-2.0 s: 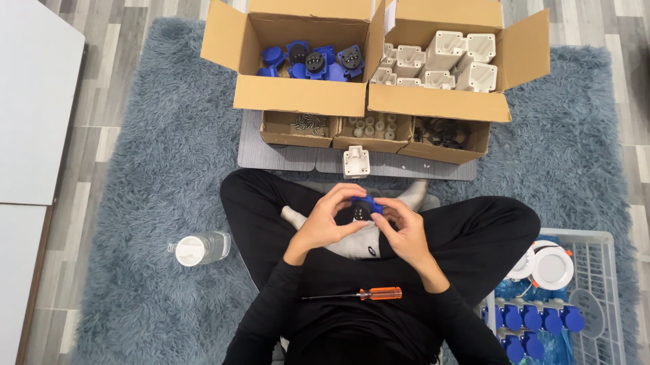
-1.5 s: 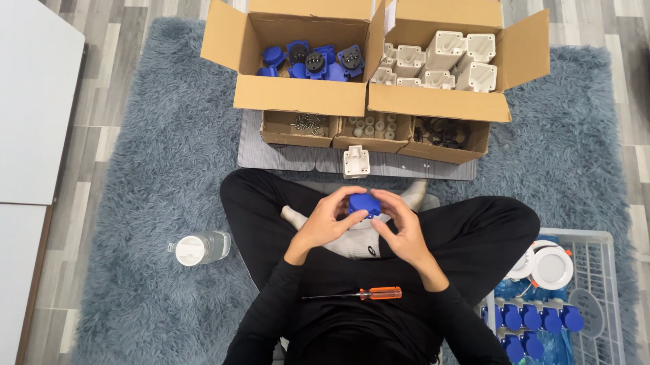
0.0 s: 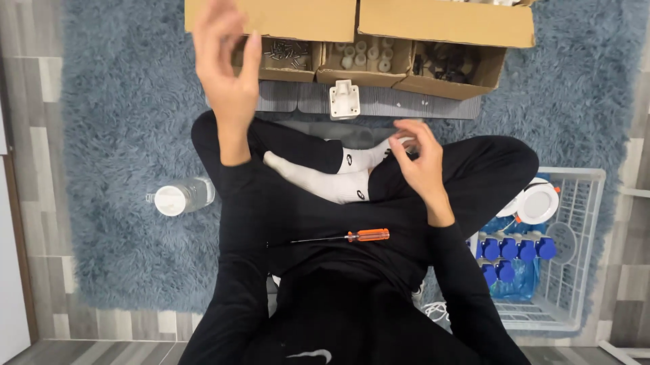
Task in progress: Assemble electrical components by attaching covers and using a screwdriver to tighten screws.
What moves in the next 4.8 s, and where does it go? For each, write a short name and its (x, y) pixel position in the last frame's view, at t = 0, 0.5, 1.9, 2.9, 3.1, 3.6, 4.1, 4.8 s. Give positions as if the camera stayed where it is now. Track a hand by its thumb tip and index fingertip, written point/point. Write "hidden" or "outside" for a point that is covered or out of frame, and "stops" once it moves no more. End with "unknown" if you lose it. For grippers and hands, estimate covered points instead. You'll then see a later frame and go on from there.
white plastic socket housing: (344, 100) (344, 100) (371, 101) (359, 107) stops
left hand: (262, 40)/(248, 20) (358, 130)/(326, 90) (377, 125)/(371, 90) (368, 136)/(366, 91) (361, 133)/(360, 87) stops
right hand: (392, 143)/(397, 125) (393, 123)/(402, 114) (374, 96)/(368, 95) (380, 104)/(375, 98) (378, 105)/(375, 102) (379, 106)/(374, 101) (380, 108)/(374, 102) (380, 112)/(373, 105)

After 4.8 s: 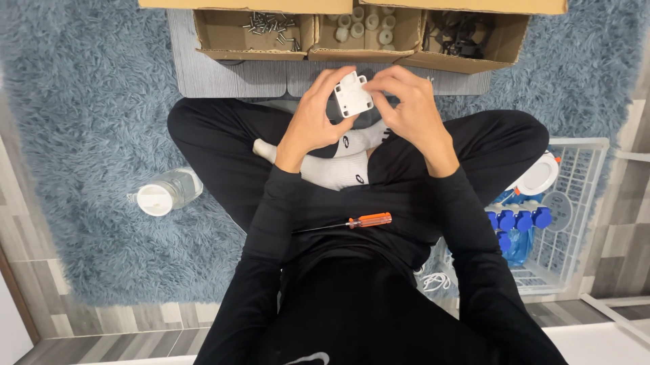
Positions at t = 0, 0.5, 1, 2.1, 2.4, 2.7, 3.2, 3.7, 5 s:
white plastic socket housing: (352, 95) (351, 93) (349, 91) (342, 92) (342, 93) (327, 119) (325, 129) (338, 126) (338, 120)
left hand: (353, 117)/(355, 69) (352, 118)/(352, 67) (353, 118)/(351, 67) (355, 115)/(349, 68) (353, 117)/(348, 69) (338, 139)/(322, 88) (329, 140)/(325, 105) (342, 153)/(330, 101) (338, 144)/(330, 97)
right hand: (375, 93)/(367, 86) (355, 109)/(350, 105) (354, 109)/(350, 104) (344, 95)/(341, 97) (350, 94)/(347, 95) (380, 81)/(378, 79) (373, 96)/(371, 87) (345, 140)/(348, 101) (350, 143)/(352, 100)

